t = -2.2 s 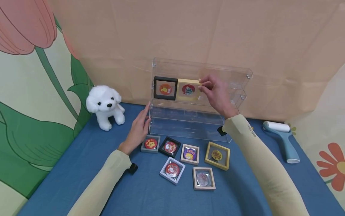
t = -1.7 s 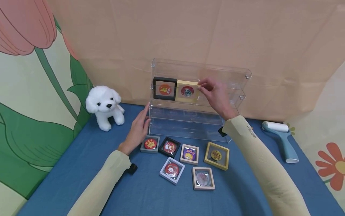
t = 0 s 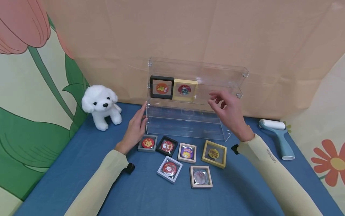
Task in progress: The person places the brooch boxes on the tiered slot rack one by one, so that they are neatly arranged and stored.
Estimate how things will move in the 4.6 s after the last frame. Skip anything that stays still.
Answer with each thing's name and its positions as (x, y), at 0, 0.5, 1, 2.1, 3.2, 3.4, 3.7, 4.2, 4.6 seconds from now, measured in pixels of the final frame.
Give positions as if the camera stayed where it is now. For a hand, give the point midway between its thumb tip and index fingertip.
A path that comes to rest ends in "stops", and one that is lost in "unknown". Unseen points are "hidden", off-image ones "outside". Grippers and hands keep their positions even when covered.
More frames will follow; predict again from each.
right hand: (206, 98) (209, 109) (212, 117) (219, 140) (222, 153) stops

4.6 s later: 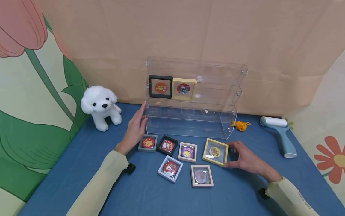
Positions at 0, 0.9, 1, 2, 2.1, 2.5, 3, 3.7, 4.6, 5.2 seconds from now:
yellow brooch box with yellow badge: (215, 152) (216, 153) (216, 153) (217, 153) (217, 152) (219, 145) (221, 137) (219, 124) (217, 103) (215, 90)
right hand: (222, 154) (226, 149) (226, 149) (228, 147) (228, 146) (231, 140) (234, 133) (232, 119) (230, 98) (229, 83)

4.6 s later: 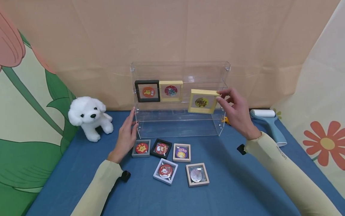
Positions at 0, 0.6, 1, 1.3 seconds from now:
yellow brooch box with yellow badge: (203, 102) (200, 89) (197, 80) hidden
right hand: (215, 96) (213, 81) (209, 72) unknown

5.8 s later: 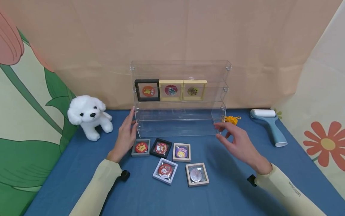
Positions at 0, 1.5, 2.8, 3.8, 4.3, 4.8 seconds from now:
right hand: (213, 131) (203, 165) (200, 172) (202, 174) (203, 170) (203, 170)

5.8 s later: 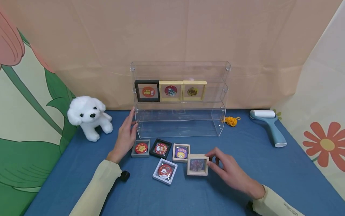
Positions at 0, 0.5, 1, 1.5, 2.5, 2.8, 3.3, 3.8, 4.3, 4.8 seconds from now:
beige brooch box with pale purple badge: (197, 165) (194, 158) (188, 150) (184, 141) (174, 128) (170, 124) (163, 118) (156, 111) (151, 105) (147, 101)
right hand: (203, 160) (199, 154) (194, 147) (190, 138) (180, 125) (176, 121) (168, 115) (161, 108) (156, 103) (152, 98)

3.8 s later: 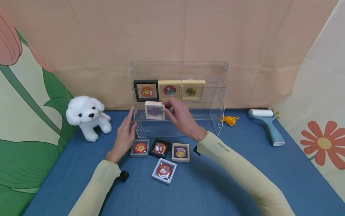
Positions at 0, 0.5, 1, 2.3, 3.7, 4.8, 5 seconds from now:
beige brooch box with pale purple badge: (155, 111) (150, 105) (146, 101) (144, 110) (145, 113) stops
right hand: (160, 108) (155, 102) (151, 97) (148, 106) (157, 104) (177, 132) (181, 137)

